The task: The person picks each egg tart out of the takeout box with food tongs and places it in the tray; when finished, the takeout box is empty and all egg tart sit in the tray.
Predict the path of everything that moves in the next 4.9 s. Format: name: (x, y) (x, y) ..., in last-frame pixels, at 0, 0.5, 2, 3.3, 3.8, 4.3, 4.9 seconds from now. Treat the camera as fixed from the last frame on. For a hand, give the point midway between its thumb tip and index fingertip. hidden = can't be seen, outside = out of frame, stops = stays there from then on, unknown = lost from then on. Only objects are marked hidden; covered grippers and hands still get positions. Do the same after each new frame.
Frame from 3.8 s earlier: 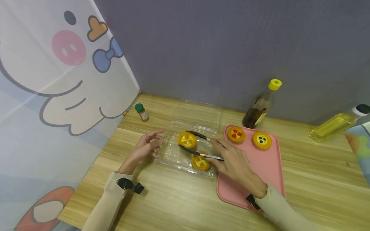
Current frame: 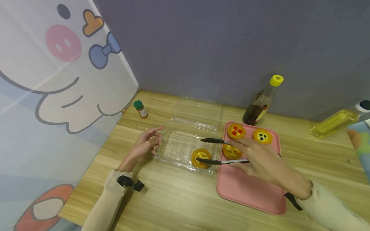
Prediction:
black-tipped metal food tongs: (225, 153) (221, 154) (211, 148) (210, 148) (220, 150) (244, 150) (270, 157)
egg tart with yellow fruit topping: (201, 158) (201, 158) (192, 145) (191, 142) (201, 141) (222, 137) (248, 142)
right hand: (232, 155) (225, 157) (214, 151) (214, 151) (228, 155) (251, 156) (281, 164)

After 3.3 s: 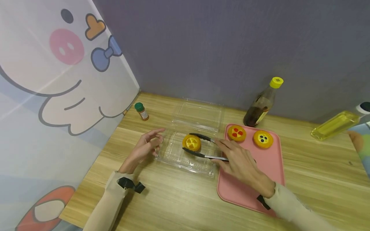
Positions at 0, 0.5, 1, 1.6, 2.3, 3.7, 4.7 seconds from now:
black-tipped metal food tongs: (210, 150) (221, 152) (245, 151) (271, 159) (282, 173) (281, 172) hidden
egg tart with yellow fruit topping: (191, 143) (202, 143) (222, 139) (248, 143) (260, 156) stops
right hand: (214, 152) (228, 157) (251, 158) (281, 165) (295, 181) (293, 181) unknown

